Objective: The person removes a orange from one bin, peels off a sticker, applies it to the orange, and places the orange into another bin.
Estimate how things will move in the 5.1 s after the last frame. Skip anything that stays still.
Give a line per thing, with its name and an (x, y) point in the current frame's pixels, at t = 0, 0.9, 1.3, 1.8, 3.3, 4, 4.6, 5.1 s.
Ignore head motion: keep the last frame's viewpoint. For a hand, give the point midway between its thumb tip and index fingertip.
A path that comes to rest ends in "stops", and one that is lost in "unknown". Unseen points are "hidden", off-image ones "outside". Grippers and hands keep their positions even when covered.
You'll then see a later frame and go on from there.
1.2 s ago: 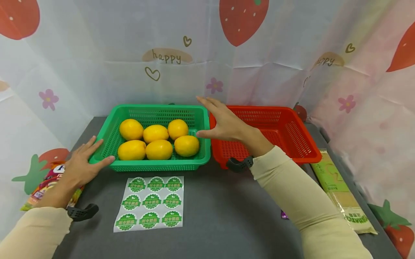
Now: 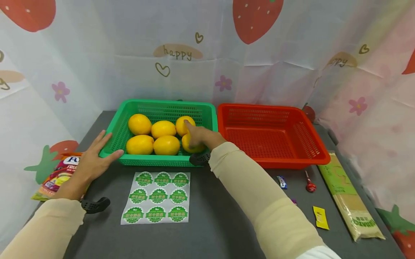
yellow-orange citrus fruit: (192, 143) (200, 139) (220, 157) (233, 180) (232, 191) stops
round green and white sticker: (180, 180) (180, 180) (180, 180) (180, 180) (180, 178) (214, 186) (232, 190) (232, 189)
left hand: (120, 140) (120, 140) (120, 141) (116, 140) (177, 171) (210, 174) (227, 178) (235, 185)
right hand: (186, 132) (197, 137) (216, 153) (229, 175) (228, 185) (225, 186) (226, 186) (231, 182)

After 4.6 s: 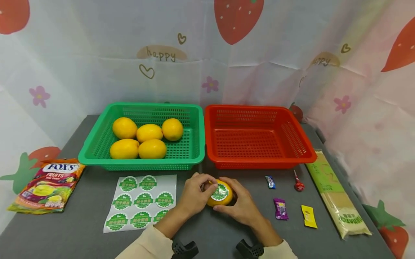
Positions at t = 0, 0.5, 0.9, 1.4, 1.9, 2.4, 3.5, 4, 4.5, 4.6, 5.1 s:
yellow-orange citrus fruit: (219, 194) (219, 192) (219, 193) (220, 191) (221, 191) (232, 188) (275, 146) (277, 154) stops
round green and white sticker: (219, 192) (220, 191) (221, 190) (221, 188) (221, 188) (232, 181) (276, 140) (278, 151) stops
left hand: (214, 180) (223, 187) (219, 180) (221, 182) (223, 188) (234, 181) (269, 142) (269, 149) (271, 132) (267, 128) (221, 124)
right hand: (214, 188) (219, 184) (218, 176) (251, 166) (291, 142) (293, 152) stops

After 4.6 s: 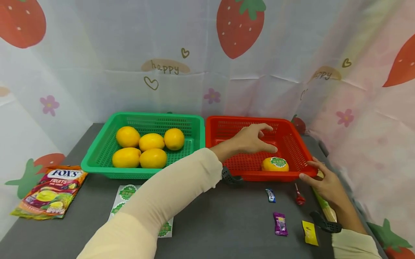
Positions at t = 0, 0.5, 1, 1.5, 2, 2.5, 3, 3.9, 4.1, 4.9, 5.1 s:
left hand: (267, 139) (220, 134) (159, 135) (112, 140) (105, 153) stops
right hand: (294, 165) (294, 166) (294, 165) (295, 166) (296, 159) (270, 124) (203, 111) (177, 124) (176, 126) (176, 130) (181, 136)

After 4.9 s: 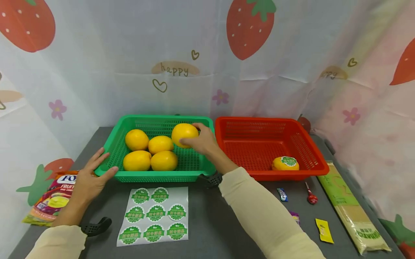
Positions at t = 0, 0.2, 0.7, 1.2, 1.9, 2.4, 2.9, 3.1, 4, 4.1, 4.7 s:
yellow-orange citrus fruit: (185, 135) (193, 139) (225, 185) (226, 205) stops
round green and white sticker: (160, 195) (160, 195) (160, 195) (160, 195) (160, 195) (160, 195) (156, 205) (154, 204) (154, 197) (159, 195) (200, 197)
white sheet of green stickers: (155, 214) (155, 214) (155, 214) (155, 214) (155, 214) (155, 214) (149, 227) stops
right hand: (186, 131) (193, 137) (222, 180) (224, 198) stops

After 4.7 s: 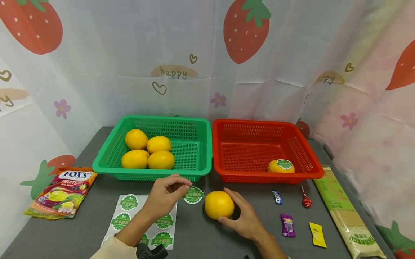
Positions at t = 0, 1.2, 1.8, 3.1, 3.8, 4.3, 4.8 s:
yellow-orange citrus fruit: (219, 205) (220, 204) (220, 204) (222, 204) (243, 168) (256, 149) (257, 167)
round green and white sticker: (193, 195) (222, 204) (223, 200) (224, 200) (242, 162) (256, 143) (258, 164)
left hand: (189, 182) (225, 200) (222, 189) (224, 201) (243, 165) (253, 147) (253, 163)
right hand: (218, 198) (218, 196) (221, 187) (293, 153) (298, 164) stops

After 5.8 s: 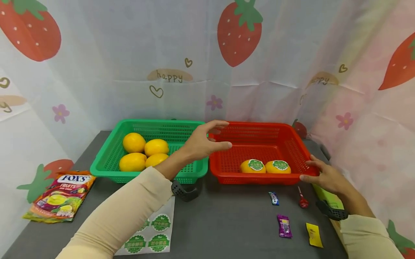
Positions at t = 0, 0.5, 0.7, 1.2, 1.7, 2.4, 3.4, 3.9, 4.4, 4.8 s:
yellow-orange citrus fruit: (156, 161) (156, 161) (156, 161) (156, 161) (156, 161) (156, 161) (156, 161) (157, 164) (158, 161) (165, 151)
left hand: (226, 134) (179, 134) (156, 136) (123, 147) (113, 156) stops
right hand: (293, 166) (293, 166) (293, 166) (293, 166) (292, 159) (236, 127) (165, 150) (158, 160) (158, 158) (165, 148)

